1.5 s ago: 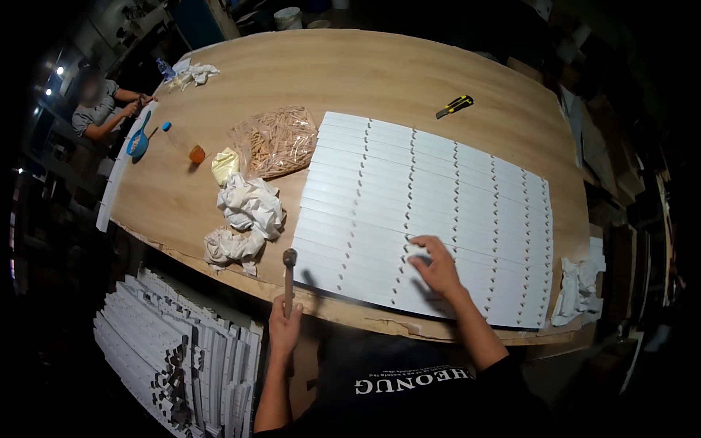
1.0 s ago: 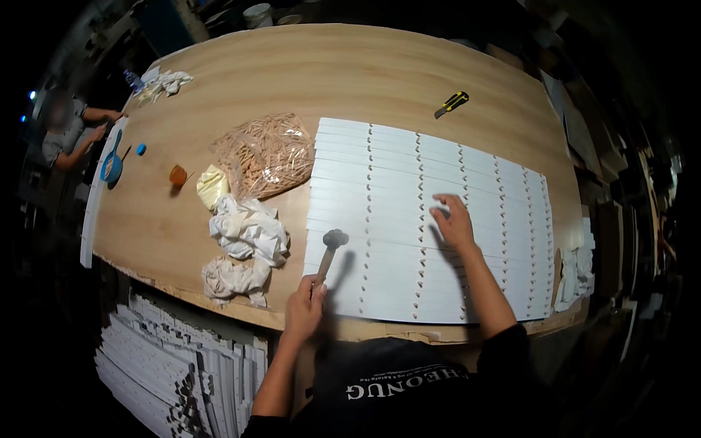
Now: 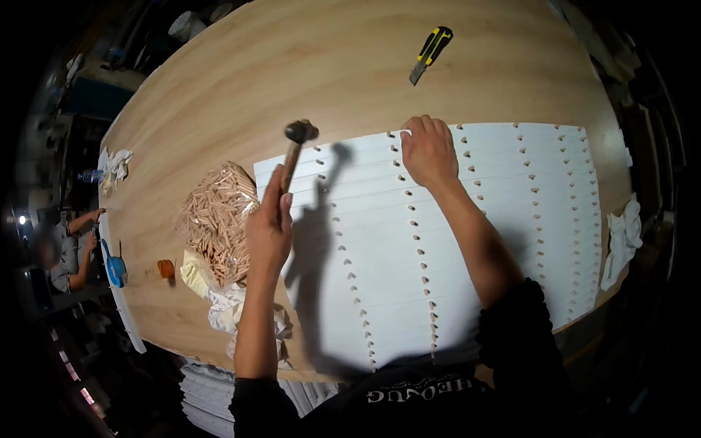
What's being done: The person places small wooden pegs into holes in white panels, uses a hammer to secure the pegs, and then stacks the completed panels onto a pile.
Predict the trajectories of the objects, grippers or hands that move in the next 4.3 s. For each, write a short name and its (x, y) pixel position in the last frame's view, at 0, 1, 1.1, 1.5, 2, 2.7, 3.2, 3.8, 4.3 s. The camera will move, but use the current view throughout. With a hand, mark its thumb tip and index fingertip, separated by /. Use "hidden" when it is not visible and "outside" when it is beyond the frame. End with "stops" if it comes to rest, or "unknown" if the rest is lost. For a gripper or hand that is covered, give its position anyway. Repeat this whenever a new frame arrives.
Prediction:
wooden-handled hammer: (291, 159) (282, 184) (293, 180) (297, 198) (306, 212) (310, 238) (320, 243) (309, 265) (320, 271)
left hand: (285, 195)/(274, 169) (287, 219)/(274, 191) (289, 216)/(278, 190) (292, 237)/(280, 209) (300, 251)/(287, 225) (308, 273)/(293, 245) (316, 281)/(304, 254) (314, 292)/(301, 268) (319, 305)/(305, 280)
right hand: (406, 134)/(409, 129) (408, 136)/(409, 129) (408, 134)/(408, 127) (407, 136)/(410, 130) (406, 136)/(410, 131) (407, 134)/(411, 130) (405, 135)/(409, 128) (405, 155)/(410, 125) (420, 207)/(425, 176)

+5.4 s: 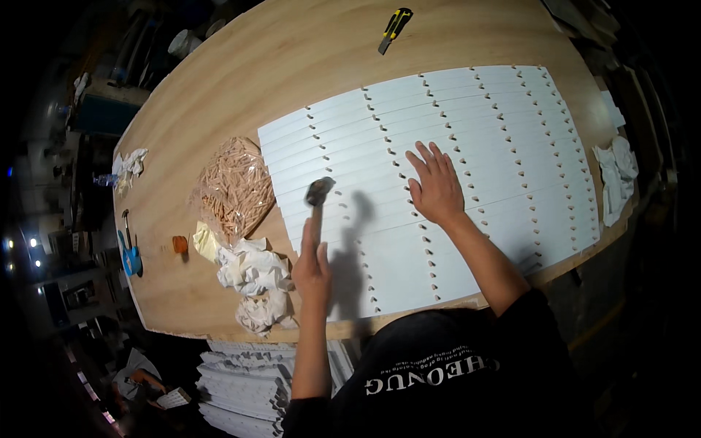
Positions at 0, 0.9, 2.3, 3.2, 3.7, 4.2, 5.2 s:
wooden-handled hammer: (317, 215) (321, 243) (343, 280) (343, 292) (349, 278) (349, 305) (348, 326)
left hand: (323, 242)/(309, 218) (325, 276)/(312, 251) (347, 299)/(334, 275) (346, 317)/(332, 294) (348, 309)/(339, 288) (353, 328)/(340, 311) (355, 344)/(343, 327)
right hand: (415, 180)/(414, 153) (414, 181)/(411, 154) (416, 181)/(414, 155) (425, 199)/(420, 173) (440, 243)/(441, 217) (446, 263)/(448, 238) (446, 263)/(448, 238)

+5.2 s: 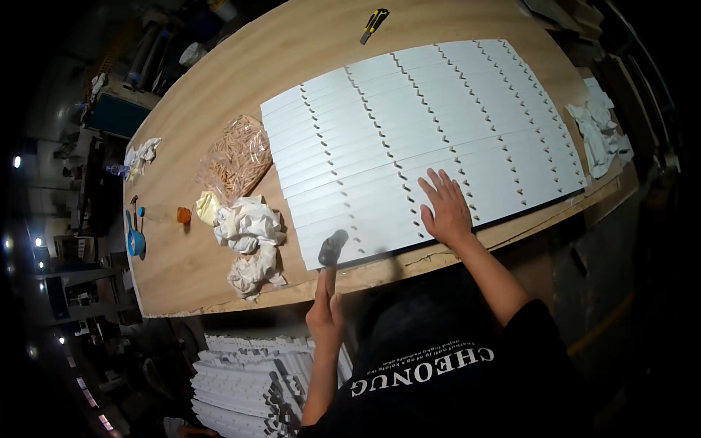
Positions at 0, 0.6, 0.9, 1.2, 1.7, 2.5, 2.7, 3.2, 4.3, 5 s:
wooden-handled hammer: (331, 269) (336, 285) (362, 263) (398, 242) (390, 257) (383, 223) (370, 218) (382, 217) (379, 200) (377, 193)
left hand: (338, 291)/(325, 269) (343, 303)/(330, 282) (362, 292)/(351, 267) (385, 272)/(384, 243) (381, 283)/(380, 252) (368, 252)/(368, 222) (364, 246)/(361, 214) (367, 245)/(369, 212) (365, 227)/(363, 199) (364, 221)/(361, 191)
right hand: (426, 207)/(424, 180) (426, 207)/(424, 181) (432, 207)/(427, 184) (435, 204)/(429, 185) (435, 204)/(430, 185) (434, 209)/(429, 188) (434, 210)/(429, 189) (431, 202)/(428, 181) (426, 188)/(423, 164) (396, 129)/(391, 109)

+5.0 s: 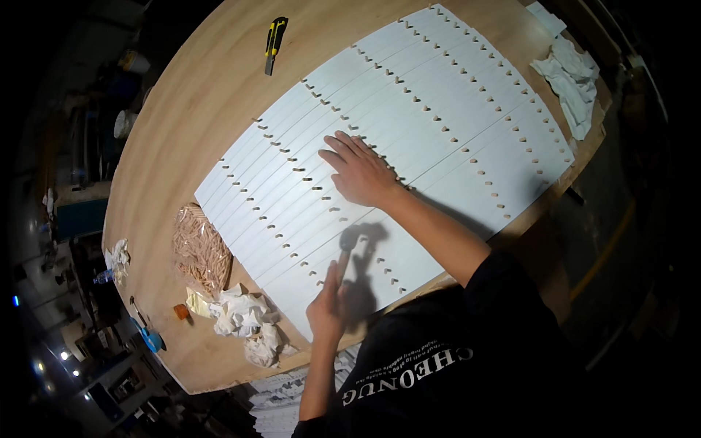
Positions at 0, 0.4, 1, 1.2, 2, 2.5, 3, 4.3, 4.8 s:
wooden-handled hammer: (344, 257) (320, 247) (320, 239) (301, 235) (274, 209) (283, 191) (263, 166) (256, 159) (248, 148)
left hand: (342, 289)/(327, 263) (320, 279)/(307, 255) (316, 271)/(303, 248) (308, 268)/(291, 244) (289, 239)/(271, 217) (287, 222)/(273, 200) (270, 202)/(255, 181) (260, 188)/(246, 170) (260, 179)/(247, 163)

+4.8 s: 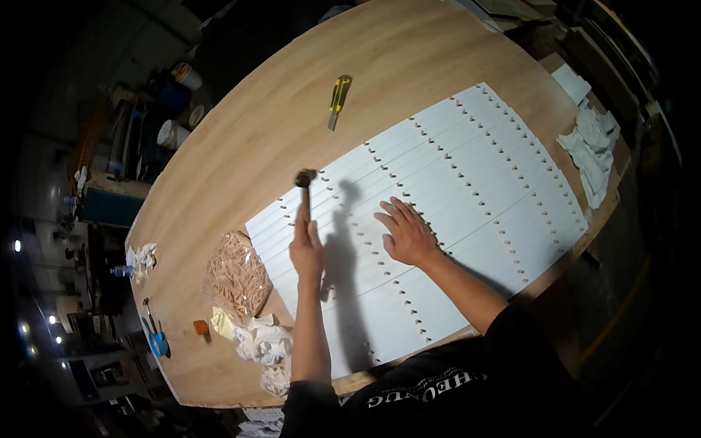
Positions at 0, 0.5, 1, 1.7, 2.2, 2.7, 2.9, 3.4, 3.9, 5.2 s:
wooden-handled hammer: (306, 196) (303, 189) (295, 178) (324, 253) (391, 337) (442, 350) (446, 338) (444, 345) (442, 322) (448, 296)
left hand: (312, 226)/(302, 210) (303, 215)/(294, 199) (303, 208)/(294, 194) (330, 283)/(335, 281) (392, 357)/(386, 359) (445, 365)/(437, 360) (449, 360)/(437, 360) (449, 356)/(440, 355) (446, 341)/(438, 344) (452, 319)/(442, 323)
right hand: (387, 236)/(377, 215) (386, 236)/(376, 215) (387, 236)/(379, 215) (442, 279)/(437, 249) (473, 317)/(476, 270) (479, 312)/(466, 267) (478, 310)/(468, 267) (482, 306)/(469, 266) (483, 311)/(471, 266) (492, 200)/(485, 178)

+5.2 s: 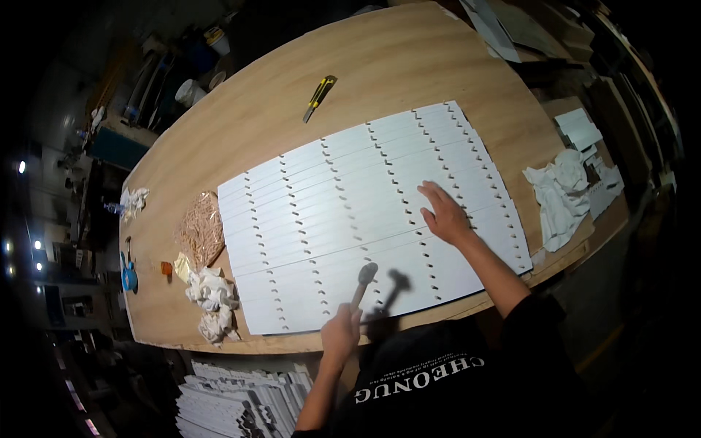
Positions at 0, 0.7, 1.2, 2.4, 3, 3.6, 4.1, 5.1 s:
wooden-handled hammer: (360, 290) (344, 284) (347, 269) (332, 263) (330, 251) (330, 238) (323, 228) (320, 216)
left hand: (358, 312)/(350, 312) (347, 302)/(338, 303) (341, 290)/(333, 290) (334, 279)/(327, 280) (331, 269)/(325, 271) (329, 256)/(323, 261) (324, 246)/(317, 248) (321, 236)/(314, 240)

